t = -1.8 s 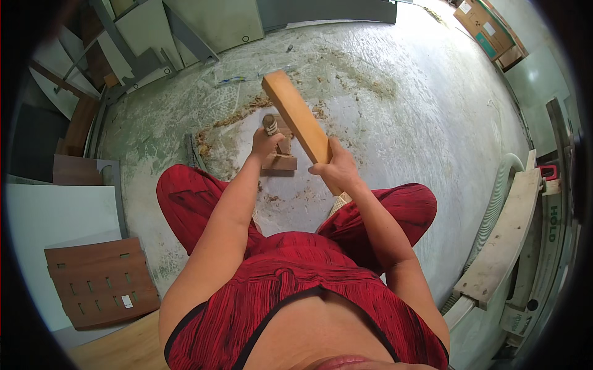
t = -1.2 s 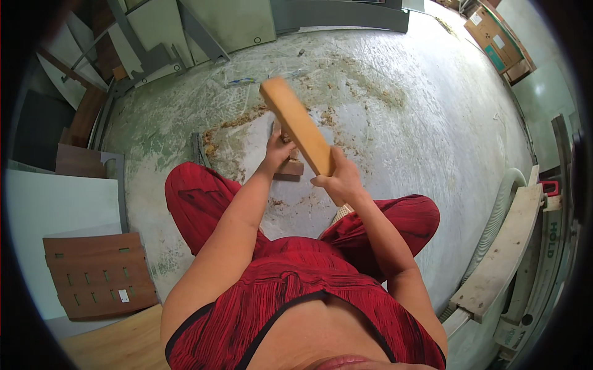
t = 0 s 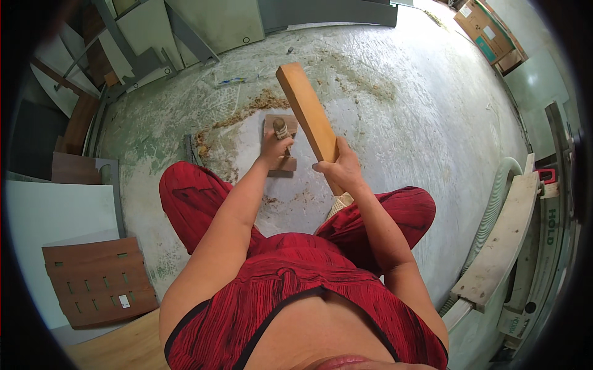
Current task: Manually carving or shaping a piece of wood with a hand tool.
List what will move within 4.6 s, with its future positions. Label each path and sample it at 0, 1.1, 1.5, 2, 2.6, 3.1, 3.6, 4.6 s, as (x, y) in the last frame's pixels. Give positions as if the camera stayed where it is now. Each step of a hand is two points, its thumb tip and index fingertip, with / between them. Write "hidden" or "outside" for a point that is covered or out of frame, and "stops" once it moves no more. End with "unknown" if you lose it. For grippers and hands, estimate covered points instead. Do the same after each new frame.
long orange wooden bar: (312, 120) (315, 106) (311, 126) (301, 128) (300, 132) (310, 103) (295, 107) (290, 135)
wood-handled chisel: (282, 135) (283, 134) (284, 136) (287, 139) (287, 142) (269, 132) stops
left hand: (291, 141)/(289, 139) (291, 142)/(287, 136) (292, 142)/(290, 142) (301, 144)/(297, 137) (297, 147)/(297, 141) (278, 141)/(273, 139) (277, 140)/(275, 136) (273, 134)/(274, 135)
right hand: (317, 167)/(333, 144) (315, 162)/(333, 134) (317, 170)/(332, 149) (316, 172)/(329, 144) (314, 177)/(326, 154) (312, 163)/(329, 128) (305, 171)/(319, 139) (303, 178)/(315, 158)

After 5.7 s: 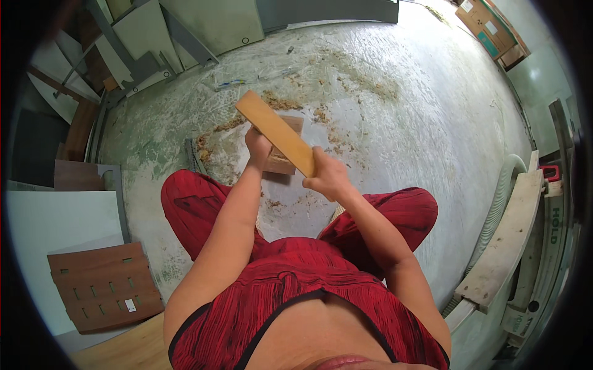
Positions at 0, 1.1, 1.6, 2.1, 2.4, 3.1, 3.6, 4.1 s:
long orange wooden bar: (281, 138) (286, 135) (302, 112) (278, 127) (290, 107) (306, 114) (284, 123) (284, 110)
wood-handled chisel: hidden (257, 130) (271, 125) (272, 123) (272, 122) (261, 122) (264, 123) hidden
right hand: (306, 179)/(314, 150) (310, 181)/(320, 154) (310, 170)/(323, 137) (303, 173)/(313, 142) (304, 173)/(316, 141) (314, 165)/(326, 133) (307, 169)/(318, 141) (306, 165)/(317, 132)

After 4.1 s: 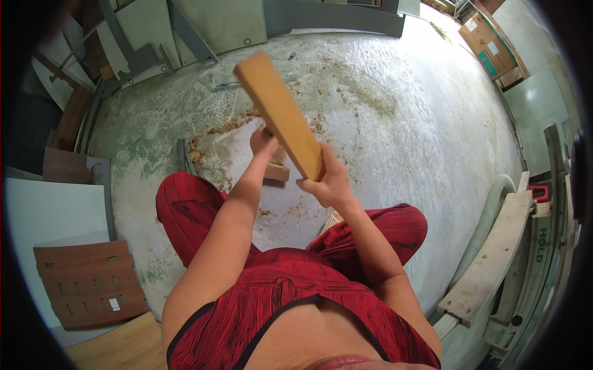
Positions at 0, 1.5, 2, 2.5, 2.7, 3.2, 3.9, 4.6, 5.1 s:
long orange wooden bar: (283, 122) (312, 137) (336, 157) (349, 156) (358, 121) (346, 121) (333, 106) (319, 114) (328, 102)
wood-handled chisel: hidden (232, 140) (242, 125) (252, 123) (271, 108) (288, 116) (295, 115) (298, 116) (293, 114)
notched brown wood block: (277, 155) (272, 152) (283, 142) (295, 139) stops
left hand: (280, 128)/(272, 129) (248, 144)/(240, 146) (253, 126)/(246, 128) (265, 120)/(259, 123) (281, 105)/(277, 108) (299, 121)/(293, 110) (303, 120)/(299, 113) stops
right hand: (301, 181)/(315, 147) (316, 160)/(326, 148) (336, 177)/(346, 172) (346, 178)/(359, 171) (350, 155)/(363, 144) (338, 165)/(350, 143) (329, 164)/(347, 136) (319, 165)/(333, 138) (326, 160)/(341, 137)

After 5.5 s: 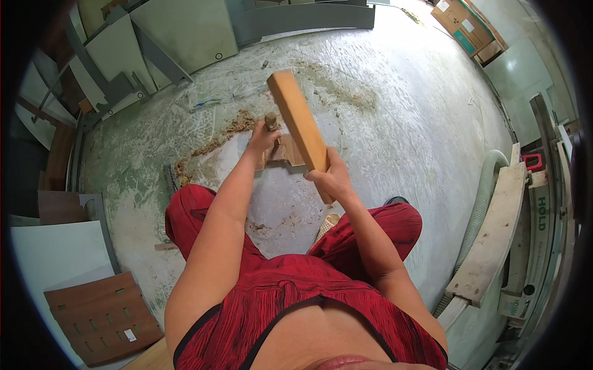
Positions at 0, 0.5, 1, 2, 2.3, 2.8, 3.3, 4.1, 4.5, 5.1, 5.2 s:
long orange wooden bar: (301, 129) (292, 127) (294, 137) (299, 134) (325, 112) (278, 137) (283, 126) (325, 118) (297, 133) (291, 133) (291, 116)
wood-handled chisel: (272, 127) (270, 126) (272, 128) (266, 126) (255, 124) (254, 129) (257, 125) (257, 123) (276, 126) (271, 130) (266, 125)
left hand: (280, 134)/(279, 127) (279, 133)/(278, 124) (283, 133)/(282, 123) (277, 133)/(275, 127) (267, 130)/(263, 129) (271, 133)/(269, 124) (270, 132)/(269, 126) (273, 126)/(269, 125) (285, 131)/(283, 124) (281, 131)/(280, 123) (277, 131)/(276, 122)
right hand: (309, 174)/(320, 152) (309, 174)/(322, 147) (309, 179)/(321, 155) (307, 175)/(318, 158) (318, 162)/(327, 146) (301, 181)/(313, 153) (300, 176)/(313, 148) (322, 160)/(329, 147) (312, 173)/(324, 149) (306, 179)/(318, 153) (302, 175)/(316, 145)

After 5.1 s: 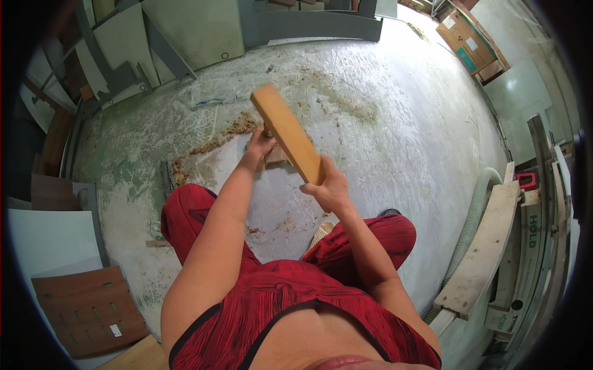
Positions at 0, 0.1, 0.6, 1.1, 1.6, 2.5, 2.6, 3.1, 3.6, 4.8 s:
long orange wooden bar: (290, 139) (291, 122) (311, 132) (316, 116) (303, 123) (322, 156) (327, 163) (311, 160) (321, 161) (317, 130)
wood-handled chisel: (268, 133) (263, 128) (256, 126) (269, 127) (268, 128) (229, 133) (234, 131) (225, 138) (227, 144) (266, 137)
notched brown wood block: (277, 154) (277, 154) (277, 154) (277, 154) (277, 154) (277, 154) (281, 150) (278, 158) (277, 171) (277, 171)
left hand: (278, 135)/(277, 127) (274, 135)/(273, 126) (268, 132)/(265, 131) (282, 135)/(277, 132) (279, 135)/(275, 132) (245, 133)/(239, 132) (246, 134)/(239, 134) (237, 143)/(231, 145) (241, 153)/(235, 153) (275, 147)/(270, 142)
right hand: (303, 187)/(316, 160) (299, 183)/(315, 153) (311, 176)/(322, 157) (313, 173)/(332, 147) (304, 180)/(319, 152) (316, 181)/(336, 172) (319, 184)/(338, 175) (302, 180)/(316, 175) (307, 177)/(321, 174) (309, 172)/(324, 153)

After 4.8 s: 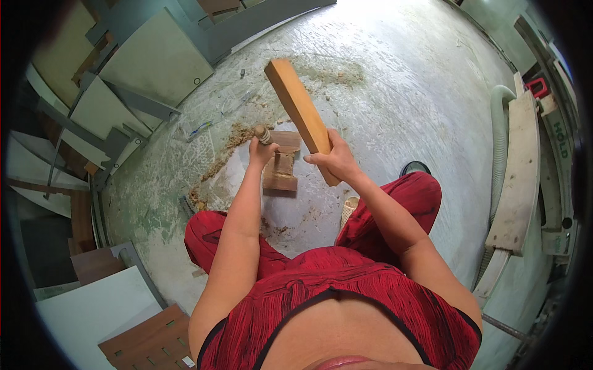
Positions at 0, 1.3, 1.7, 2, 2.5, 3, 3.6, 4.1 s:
long orange wooden bar: (302, 116) (280, 142) (300, 113) (289, 122) (283, 144) (288, 115) (286, 132) (285, 143)
wood-handled chisel: (265, 138) (267, 145) (277, 137) (273, 138) (273, 149) (264, 146) hidden hidden
left hand: (277, 144)/(271, 141) (275, 136)/(275, 134) (283, 146)/(280, 142) (283, 147)/(281, 141) (283, 143)/(281, 141) (268, 143)/(269, 140) (284, 137)/(284, 140) (280, 141)/(279, 139)
right hand: (308, 158)/(318, 134) (310, 178)/(314, 150) (316, 164)/(323, 132) (312, 174)/(320, 140) (314, 183)/(318, 155) (304, 165)/(312, 133) (314, 179)/(320, 149) (310, 179)/(318, 153)

